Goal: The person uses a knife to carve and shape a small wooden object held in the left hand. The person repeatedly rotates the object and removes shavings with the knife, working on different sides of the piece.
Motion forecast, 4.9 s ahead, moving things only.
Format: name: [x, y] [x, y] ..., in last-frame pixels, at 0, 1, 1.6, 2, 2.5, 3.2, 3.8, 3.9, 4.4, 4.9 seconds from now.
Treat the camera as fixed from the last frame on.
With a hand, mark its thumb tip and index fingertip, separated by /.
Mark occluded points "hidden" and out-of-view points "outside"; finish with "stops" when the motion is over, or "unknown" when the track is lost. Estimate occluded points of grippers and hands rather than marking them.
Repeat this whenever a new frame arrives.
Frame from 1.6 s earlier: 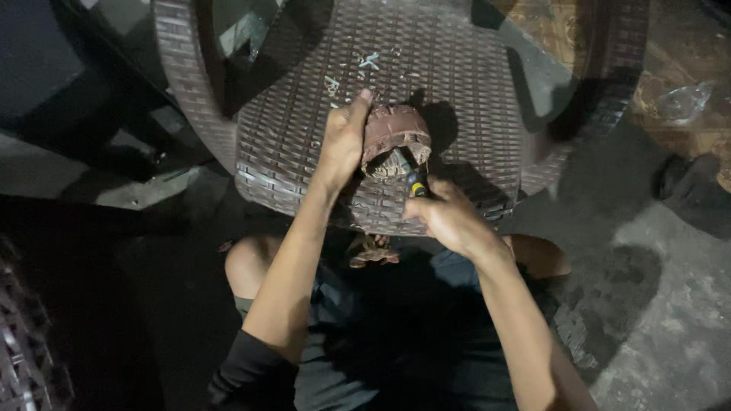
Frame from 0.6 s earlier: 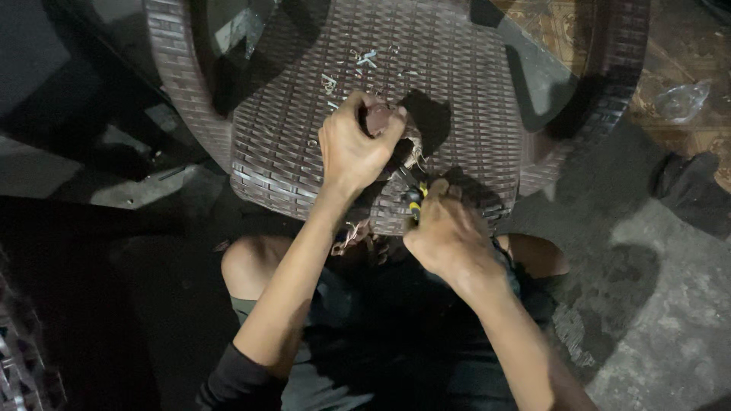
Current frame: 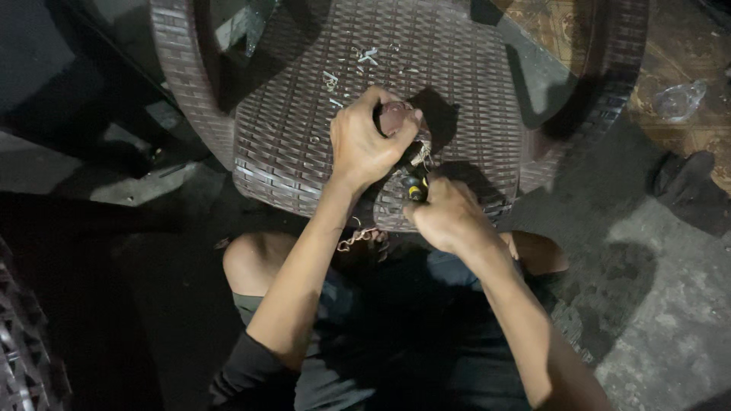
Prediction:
reddish-brown motor stator ring: [403, 137] [393, 133] [397, 129] stops
yellow and black long-nose pliers: [416, 188] [426, 200] [435, 197] [431, 196] [424, 187] [428, 194] [415, 189] [415, 190] [420, 201] [419, 198]
left hand: [418, 114]/[395, 110] [398, 106]/[386, 104] [406, 106]/[389, 103] [407, 105]/[389, 103] [407, 105]/[387, 102] [405, 102]/[386, 100] [407, 102]/[388, 101] [405, 100]/[386, 100] stops
right hand: [405, 202]/[430, 188] [426, 226]/[425, 220] [430, 221]/[467, 189] [425, 217]/[458, 189] [422, 217]/[448, 182] [427, 226]/[431, 218] [401, 216]/[399, 187] [409, 206]/[426, 173] [417, 228]/[443, 203] [414, 216]/[443, 180]

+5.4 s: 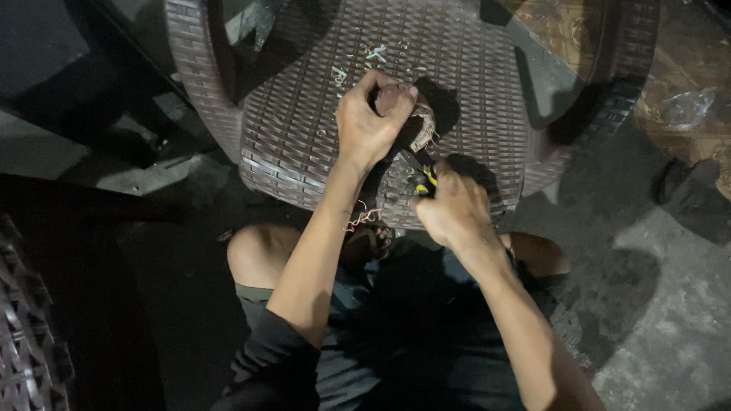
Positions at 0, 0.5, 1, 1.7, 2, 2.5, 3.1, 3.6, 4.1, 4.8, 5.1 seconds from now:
yellow and black long-nose pliers: [424, 182] [419, 182] [424, 174] [437, 175] [430, 178] [435, 186] [432, 175] [431, 179] [437, 172] [432, 188] [423, 181]
right hand: [415, 197]/[440, 170] [408, 201]/[440, 168] [425, 202]/[440, 169] [447, 181]/[431, 188] [431, 188]/[427, 196] [428, 203]/[455, 172] [432, 190]/[450, 200] [443, 204]/[449, 210] [449, 178]/[433, 185] [435, 213]/[459, 175] [432, 205]/[443, 193]

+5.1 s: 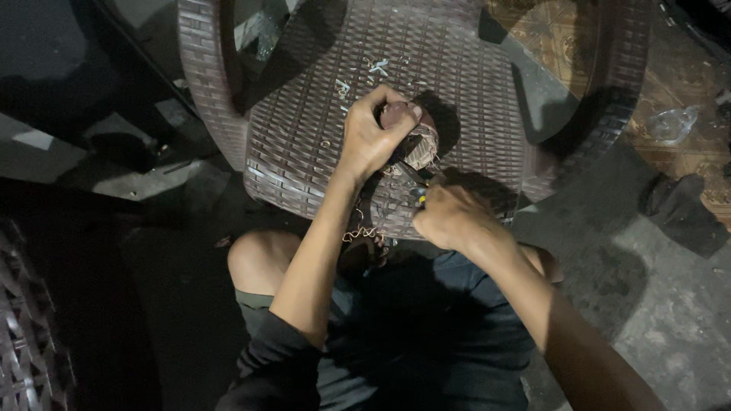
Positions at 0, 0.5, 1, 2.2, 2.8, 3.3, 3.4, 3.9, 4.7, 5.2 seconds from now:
yellow and black long-nose pliers: [420, 192] [427, 178] [424, 182] [427, 180] [421, 184] [428, 199] [432, 200] [418, 173] [414, 171] [425, 199]
left hand: [416, 112]/[403, 112] [420, 116]/[406, 113] [423, 115]/[408, 111] [423, 116]/[405, 111] [421, 115]/[404, 111] [415, 111]/[399, 108] [417, 112]/[401, 108] [418, 112]/[402, 108] [412, 112]/[402, 113] [390, 100]/[392, 98]
right hand: [429, 215]/[440, 204] [429, 187]/[420, 192] [420, 187]/[417, 201] [418, 183]/[427, 190] [432, 187]/[412, 193] [411, 192]/[414, 215] [414, 192]/[415, 211] [399, 177]/[420, 203] [404, 184]/[410, 196] [413, 211]/[451, 187]

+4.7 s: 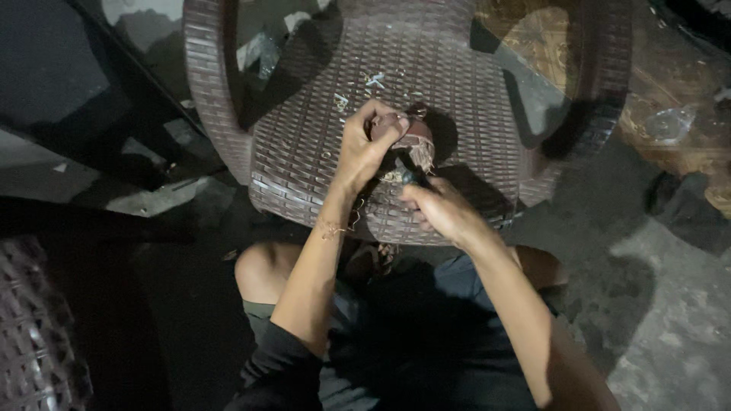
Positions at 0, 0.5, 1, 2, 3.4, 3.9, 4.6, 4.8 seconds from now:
reddish-brown motor stator ring: [404, 145] [401, 140] [410, 133] [451, 161] [424, 151] [416, 151] stops
yellow and black long-nose pliers: [411, 179] [423, 206] [451, 210] [518, 158] [478, 144] [485, 191] [432, 187] [430, 182]
left hand: [406, 123]/[397, 124] [385, 113]/[387, 111] [387, 108]/[388, 109] [444, 232]/[398, 137] [397, 124]/[402, 119] [407, 122]/[401, 130] [396, 116]/[394, 137] [397, 117]/[391, 139]
right hand: [402, 192]/[409, 203] [412, 218]/[448, 194] [438, 226]/[460, 198] [473, 171]/[494, 149] [440, 156]/[460, 146] [466, 214]/[470, 190] [437, 217]/[456, 187] [426, 223]/[456, 186]

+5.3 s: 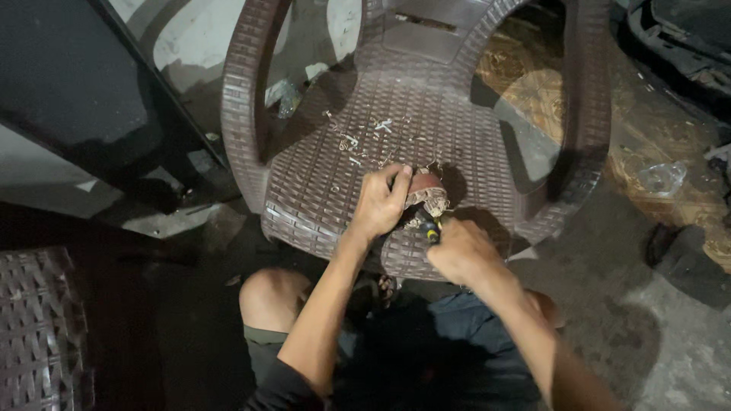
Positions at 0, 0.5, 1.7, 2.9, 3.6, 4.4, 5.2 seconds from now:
yellow and black long-nose pliers: [431, 228] [442, 243] [436, 247] [451, 269] [435, 262] [434, 250] [424, 234]
right hand: [435, 250]/[445, 243] [445, 268]/[449, 268] [438, 268]/[453, 257] [446, 293]/[463, 260] [434, 281]/[435, 282] [430, 269]/[445, 249] [421, 251]/[438, 233]

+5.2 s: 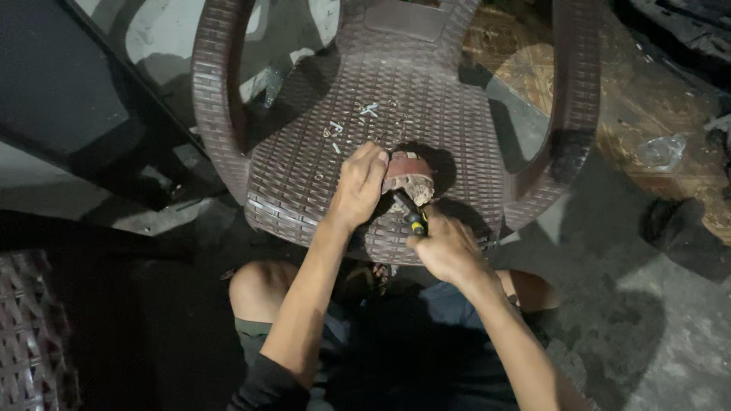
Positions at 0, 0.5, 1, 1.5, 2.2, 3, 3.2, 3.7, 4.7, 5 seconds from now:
reddish-brown motor stator ring: [407, 180] [404, 170] [405, 173] [398, 174] [394, 172] [408, 174] [409, 171] [410, 172] [405, 180] [405, 186]
yellow and black long-nose pliers: [415, 220] [410, 216] [410, 221] [411, 227] [414, 213] [409, 211] [413, 204] [423, 207] [416, 216] [418, 225]
left hand: [391, 159]/[386, 162] [374, 151]/[379, 158] [425, 141]/[394, 144] [415, 170]/[398, 147] [396, 137]/[395, 144] [413, 141]/[400, 153] [417, 144]/[402, 157] [411, 132]/[401, 139] [380, 147]/[388, 174] [372, 149]/[379, 172]
right hand: [411, 238]/[429, 220] [404, 232]/[425, 212] [408, 234]/[419, 215] [409, 256]/[429, 218] [421, 245]/[438, 220] [417, 229]/[424, 223] [415, 230]/[423, 225] [418, 228]/[429, 232] [418, 240]/[427, 237] [416, 249]/[422, 252]

